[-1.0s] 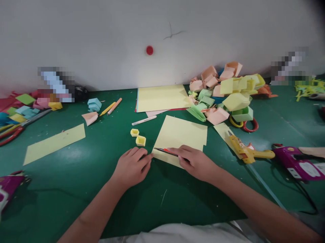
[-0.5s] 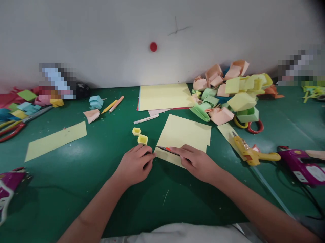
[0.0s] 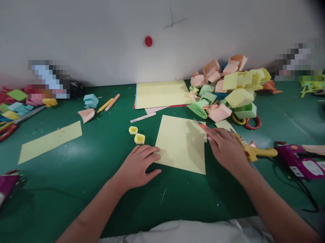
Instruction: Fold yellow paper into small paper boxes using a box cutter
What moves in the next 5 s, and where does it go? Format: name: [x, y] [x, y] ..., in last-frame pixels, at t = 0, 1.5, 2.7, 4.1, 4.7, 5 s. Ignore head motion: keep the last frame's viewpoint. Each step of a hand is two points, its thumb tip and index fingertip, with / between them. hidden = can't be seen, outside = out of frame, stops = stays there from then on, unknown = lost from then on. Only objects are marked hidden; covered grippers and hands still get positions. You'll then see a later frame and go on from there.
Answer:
red box cutter: [207, 130] [220, 139] stops
left hand: [158, 168]/[160, 160] [162, 158]/[167, 157] [165, 165]/[170, 161] [163, 162]/[168, 159] [166, 165]/[173, 161] [167, 164]/[174, 160]
right hand: [211, 139]/[203, 128] [198, 156]/[190, 152] [194, 160]/[187, 156] [200, 154]/[196, 152] [195, 160]/[190, 154] [194, 160]/[188, 155]

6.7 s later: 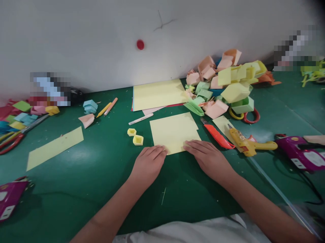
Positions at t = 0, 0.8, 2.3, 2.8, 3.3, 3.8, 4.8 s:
left hand: [163, 157]/[168, 152] [163, 158]/[167, 153] [159, 157]/[166, 150] [162, 154]/[162, 149] [161, 153]/[163, 154] [158, 151]/[166, 148] [166, 159]/[170, 149]
right hand: [195, 153]/[183, 148] [192, 161]/[183, 149] [190, 151]/[181, 147] [190, 149]/[182, 144] [187, 148]/[183, 149] [184, 139]/[180, 140] [183, 138]/[178, 138]

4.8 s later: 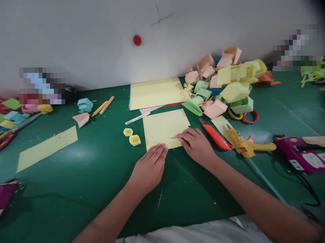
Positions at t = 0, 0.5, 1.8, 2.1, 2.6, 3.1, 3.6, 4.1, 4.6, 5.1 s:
red box cutter: [216, 136] [216, 136] [216, 136] [216, 136] [216, 136] [216, 136] [216, 136] [216, 136] [216, 136] [221, 132]
left hand: [163, 160]/[168, 150] [163, 161]/[169, 149] [165, 164]/[168, 150] [167, 168]/[169, 150] [167, 171]/[169, 150] [167, 171]/[169, 150] [157, 167]/[162, 149] [149, 165]/[157, 153] [151, 153]/[157, 146] [154, 159]/[161, 155]
right hand: [181, 138]/[176, 139] [181, 138]/[176, 138] [181, 138]/[177, 138] [182, 139]/[179, 138] [184, 146]/[178, 136] [173, 165]/[175, 143] [187, 161]/[187, 139] [193, 160]/[193, 141] [215, 144]/[217, 131] [220, 136]/[217, 130]

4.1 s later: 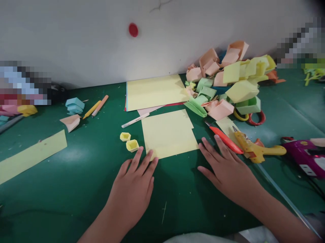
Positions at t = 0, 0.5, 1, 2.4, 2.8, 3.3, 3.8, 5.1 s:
notched yellow paper sheet: [169, 134] [168, 137] [170, 139] stops
red box cutter: [223, 138] [222, 139] [228, 135] [170, 158] [170, 158] [169, 158] [171, 158] [173, 157]
left hand: [150, 175]/[158, 160] [152, 160]/[158, 152] [156, 168]/[163, 163] [157, 171]/[157, 147] [157, 171]/[157, 147] [157, 171]/[157, 148] [157, 171]/[158, 149] [154, 167]/[159, 154]
right hand: [198, 167]/[197, 145] [222, 149]/[223, 134] [227, 140]/[223, 133] [177, 159]/[166, 156] [177, 159]/[166, 156] [179, 159]/[166, 155] [179, 158]/[167, 154] [181, 157]/[170, 155]

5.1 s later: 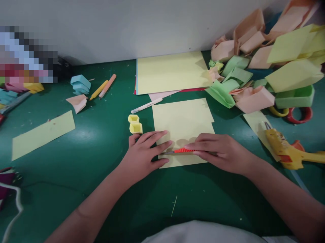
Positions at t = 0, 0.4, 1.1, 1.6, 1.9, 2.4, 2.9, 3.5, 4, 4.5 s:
red box cutter: [189, 151] [190, 150] [192, 150] [193, 149] [193, 149] [195, 149] [196, 148] [198, 147] stops
right hand: [198, 151]/[185, 148] [199, 151]/[185, 147] [201, 150]/[187, 147] [202, 150]/[188, 146] [203, 150]/[189, 146] [203, 150]/[190, 145] [205, 149]/[191, 145] [206, 148]/[193, 144] stops

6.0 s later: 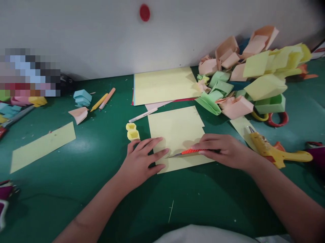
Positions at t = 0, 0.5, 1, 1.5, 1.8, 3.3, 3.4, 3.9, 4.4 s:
red box cutter: [195, 151] [196, 150] [197, 150] [197, 150] [198, 149] [201, 148] stops
right hand: [203, 152]/[191, 148] [203, 152]/[192, 148] [204, 152]/[193, 147] [205, 152]/[193, 146] [205, 151]/[194, 147] [208, 149]/[196, 145] stops

